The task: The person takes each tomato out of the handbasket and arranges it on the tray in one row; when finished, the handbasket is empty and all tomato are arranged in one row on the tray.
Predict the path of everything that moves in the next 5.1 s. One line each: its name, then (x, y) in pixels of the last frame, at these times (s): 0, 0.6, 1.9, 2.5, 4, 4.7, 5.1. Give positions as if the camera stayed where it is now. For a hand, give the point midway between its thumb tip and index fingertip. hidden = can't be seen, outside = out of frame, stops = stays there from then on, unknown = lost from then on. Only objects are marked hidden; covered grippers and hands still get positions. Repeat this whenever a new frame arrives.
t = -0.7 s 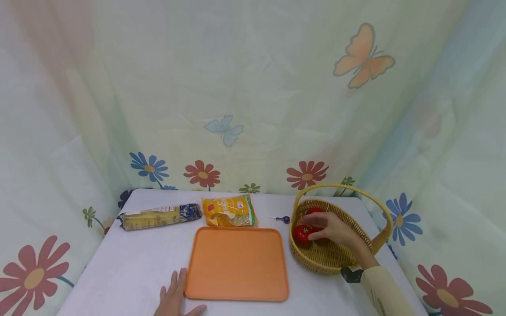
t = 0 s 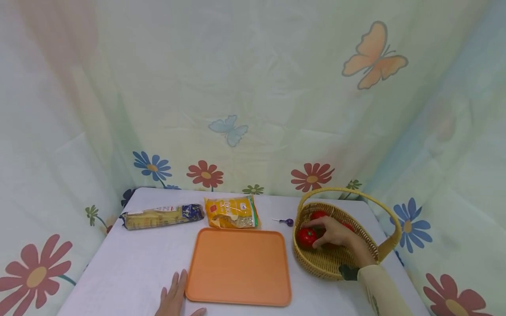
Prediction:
red tomato: (308, 236) (308, 236) (208, 257) stops
red tomato: (319, 217) (319, 217) (319, 217) (319, 217) (319, 217) (310, 228) (307, 236)
right hand: (317, 237) (318, 235) (216, 255) (213, 255) (332, 202) (319, 220) (317, 230)

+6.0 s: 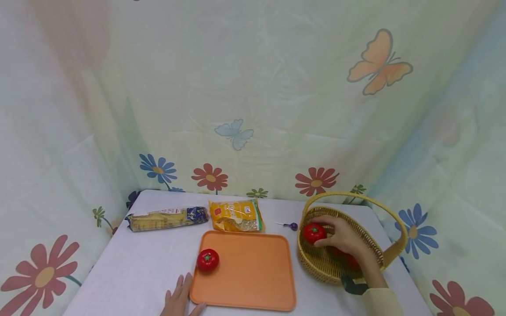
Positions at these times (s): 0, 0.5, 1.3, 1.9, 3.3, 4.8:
red tomato: (314, 233) (299, 244) (235, 264) (230, 262) stops
red tomato: (339, 245) (339, 245) (339, 245) (339, 245) (336, 244) (321, 233)
right hand: (321, 232) (306, 244) (243, 261) (237, 262) (344, 226) (326, 231)

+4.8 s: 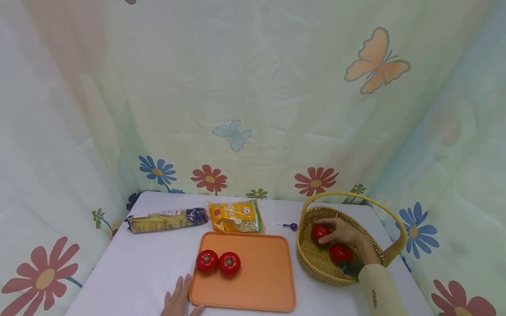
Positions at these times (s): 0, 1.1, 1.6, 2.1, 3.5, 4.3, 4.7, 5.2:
red tomato: (321, 233) (313, 233) (279, 254) (259, 264) (250, 265) stops
red tomato: (341, 255) (341, 255) (341, 255) (341, 255) (341, 255) (338, 254) (314, 228) (314, 225)
right hand: (326, 232) (320, 228) (286, 251) (261, 260) (252, 265) (336, 228) (333, 207) (327, 213)

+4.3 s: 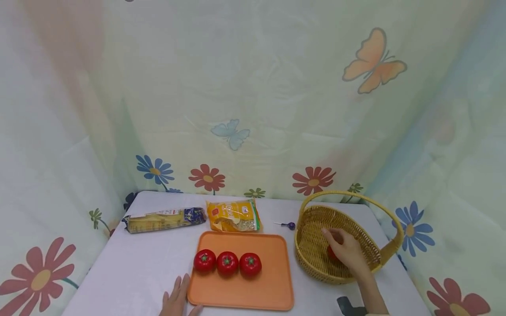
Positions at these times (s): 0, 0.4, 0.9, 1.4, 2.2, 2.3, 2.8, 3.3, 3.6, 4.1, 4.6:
red tomato: (336, 253) (313, 226) (313, 224) (320, 225) (320, 225) (320, 225) (320, 226) (319, 225) (319, 226) (288, 248) (278, 268)
right hand: (334, 227) (331, 207) (325, 213) (327, 221) (330, 223) (329, 223) (330, 223) (328, 221) (326, 221) (293, 243) (279, 265)

